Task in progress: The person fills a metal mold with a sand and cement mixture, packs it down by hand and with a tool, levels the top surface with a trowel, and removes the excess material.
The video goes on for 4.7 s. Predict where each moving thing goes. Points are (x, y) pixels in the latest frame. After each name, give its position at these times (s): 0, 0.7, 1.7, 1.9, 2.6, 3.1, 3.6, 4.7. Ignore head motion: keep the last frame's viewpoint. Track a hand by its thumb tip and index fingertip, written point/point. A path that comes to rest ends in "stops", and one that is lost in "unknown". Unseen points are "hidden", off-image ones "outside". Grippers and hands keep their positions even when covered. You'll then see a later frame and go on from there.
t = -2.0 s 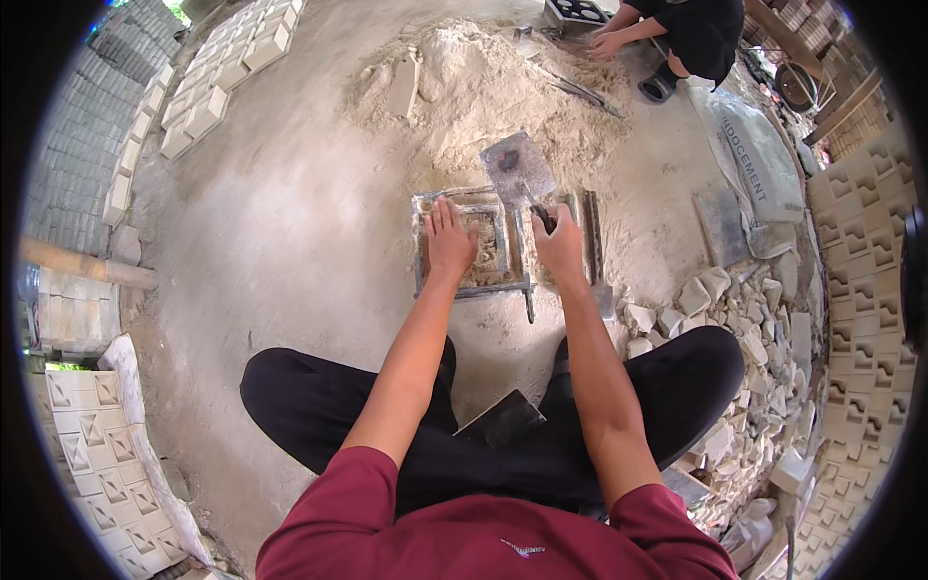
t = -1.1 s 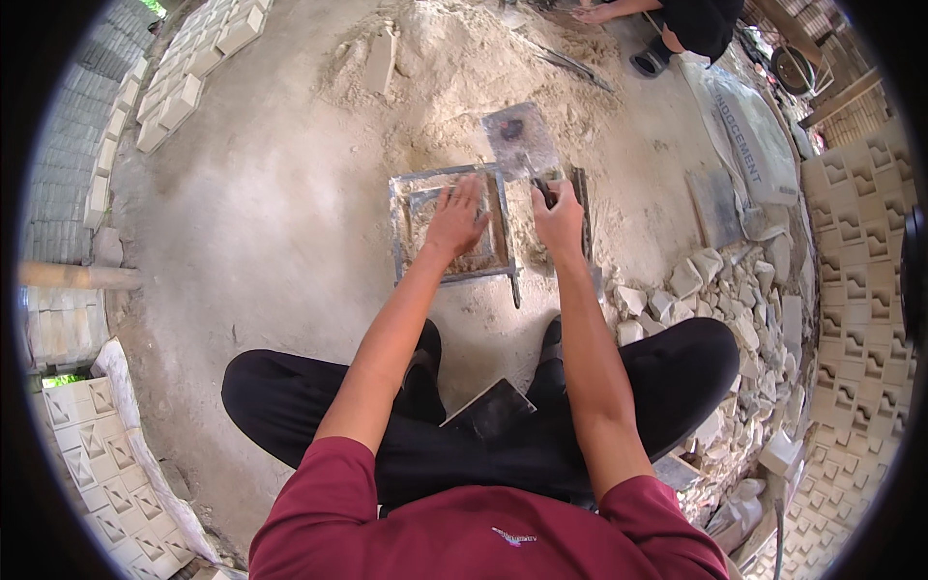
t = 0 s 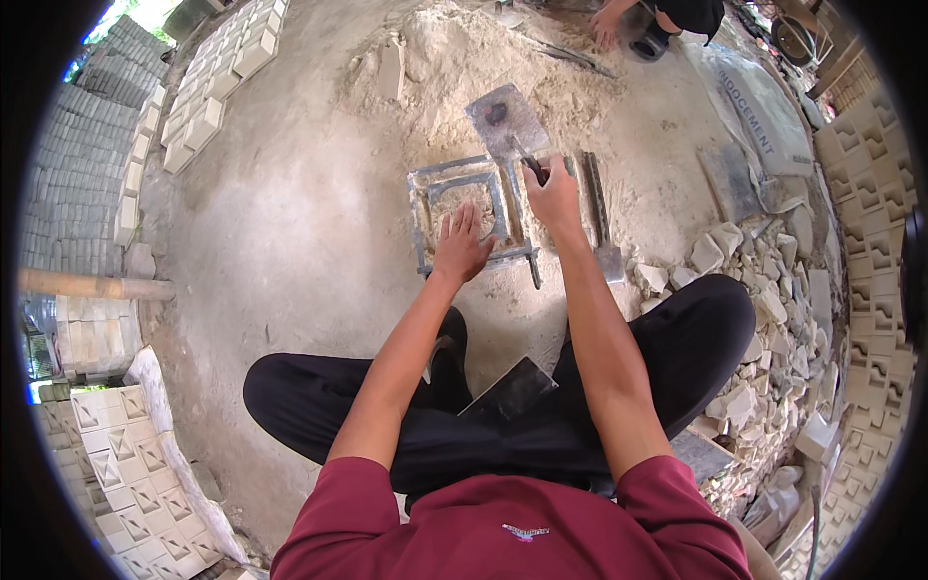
square-bladed metal trowel: (510, 132) (499, 135) (476, 136) (480, 137) (513, 136) (500, 141) (519, 134) (533, 138)
left hand: (498, 243)/(483, 211) (456, 234)/(432, 207) (476, 273)/(438, 246) (491, 267)/(449, 249) (516, 248)/(503, 238) (455, 199)/(431, 183) (494, 184)/(467, 171) (529, 217)/(507, 190)
right hand: (528, 168)/(541, 167) (519, 171)/(532, 170) (495, 170)/(508, 166) (499, 168)/(512, 165) (528, 171)/(541, 168) (522, 178)/(534, 175) (539, 172)/(550, 168) (544, 176)/(557, 175)

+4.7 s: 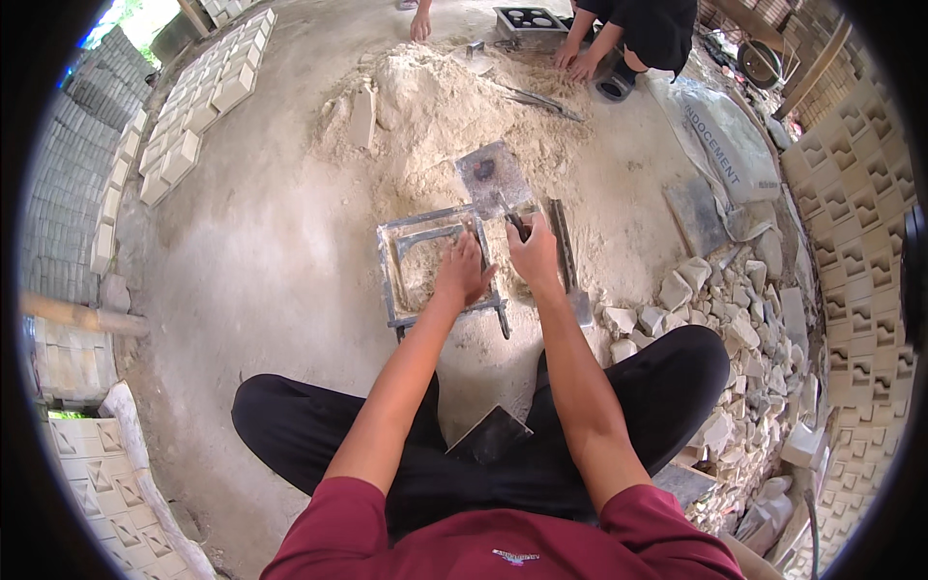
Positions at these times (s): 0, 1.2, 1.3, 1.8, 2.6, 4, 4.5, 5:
square-bladed metal trowel: (497, 188) (480, 193) (477, 194) (458, 201) (477, 203) (484, 188) stops
flat-headed iron tamper: (567, 261) (567, 261) (567, 261) (567, 261) (567, 261) (565, 247) (562, 251) (565, 189)
left hand: (494, 265)/(472, 238) (472, 312)/(468, 296) (472, 312)/(468, 296) (435, 292)/(410, 265) (470, 270)/(444, 241) (527, 220)/(519, 213) (525, 245)/(525, 234) (412, 229)/(407, 218)
right hand: (509, 226)/(522, 224) (497, 226)/(510, 222) (495, 226)/(509, 222) (478, 231)/(492, 227) (495, 236)/(507, 232) (559, 236)/(567, 234) (555, 248)/(569, 247) (554, 170)/(568, 166)

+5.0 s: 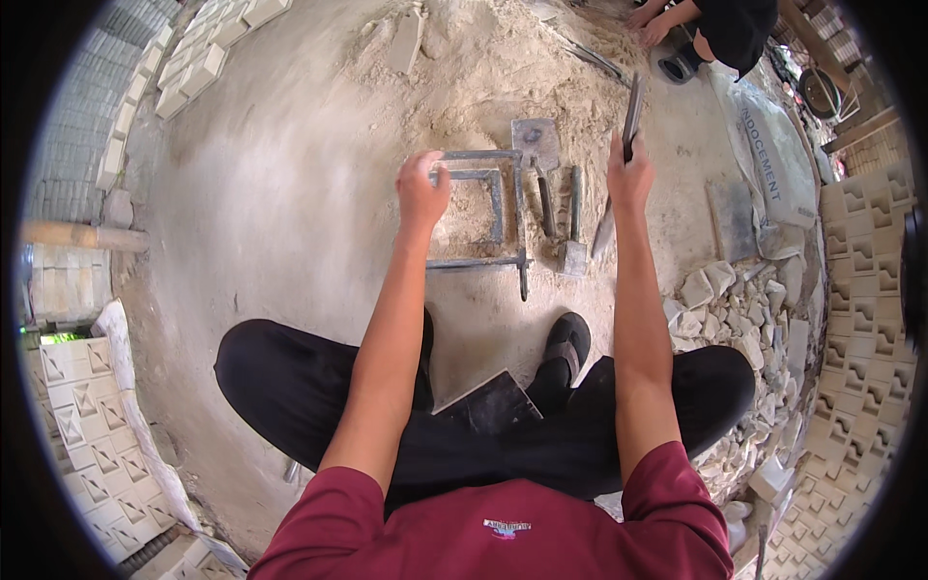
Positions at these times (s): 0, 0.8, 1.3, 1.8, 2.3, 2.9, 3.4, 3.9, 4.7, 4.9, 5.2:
flat-headed iron tamper: (624, 162) (503, 176) (513, 184) (478, 186) (510, 164) (509, 158) (504, 185) (455, 187) (414, 187) stops
left hand: (449, 168)/(445, 156) (390, 215)/(412, 238) (392, 216)/(407, 244) (373, 232)/(402, 242) (390, 220)/(408, 240) (390, 219)/(403, 243) (387, 219)/(404, 240) (390, 223)/(408, 243) (393, 229)/(424, 222) (385, 225)/(424, 222) (385, 220)/(411, 238)
right hand: (615, 139)/(628, 140) (480, 150)/(494, 163) (487, 160)/(496, 189) (450, 168)/(458, 194) (486, 136)/(488, 162) (480, 130)/(493, 165) (482, 155)/(484, 179) (434, 165)/(440, 189) (387, 178)/(404, 201) (394, 182)/(404, 203) (394, 183)/(404, 201)

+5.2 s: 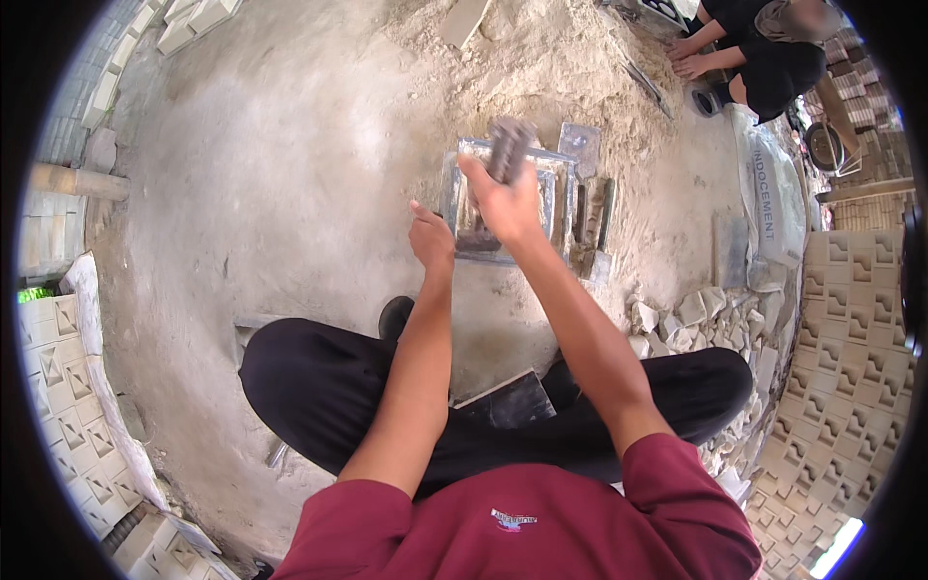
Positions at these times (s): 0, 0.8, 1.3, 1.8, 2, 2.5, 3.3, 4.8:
flat-headed iron tamper: (494, 184) (538, 212) (497, 189) (540, 206) (554, 215) (594, 223) (594, 214) (604, 224)
left hand: (418, 199)/(437, 220) (413, 203)/(429, 225) (414, 206)/(436, 227) (420, 202)/(434, 225) (422, 200)/(428, 217) (435, 197)/(440, 214) stops
right hand: (468, 169)/(476, 191) (500, 192)/(512, 212) (468, 173)/(475, 193) (510, 192)/(510, 183) (522, 192)/(533, 217) (575, 196)/(579, 220) (579, 199)/(581, 221) (588, 196)/(589, 219)

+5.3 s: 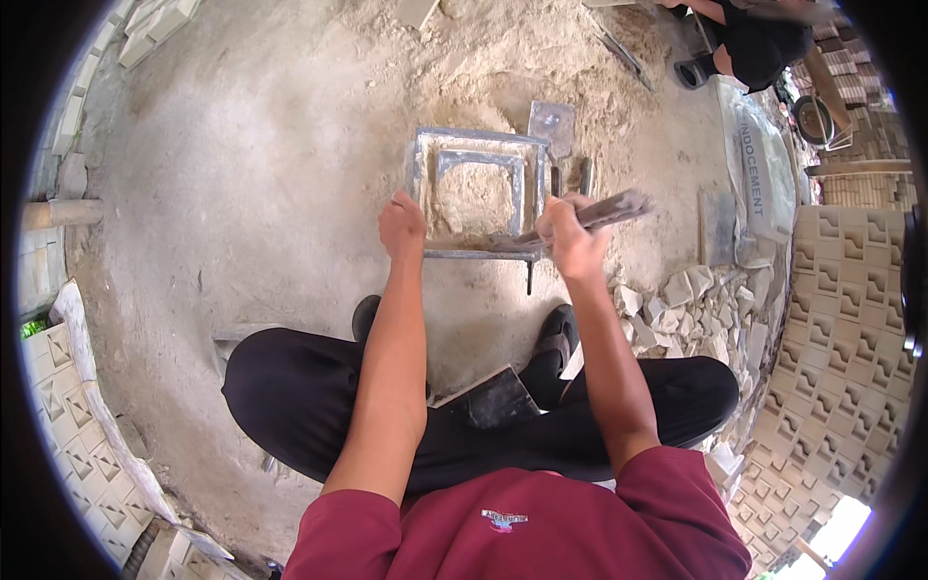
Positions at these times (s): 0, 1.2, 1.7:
flat-headed iron tamper: (571, 223) (528, 228) (486, 190)
left hand: (397, 193)/(404, 210) (392, 194)/(405, 207) (382, 213)/(414, 208)
right hand: (545, 195)/(549, 219) (495, 200)/(510, 225) (459, 177)/(465, 190)

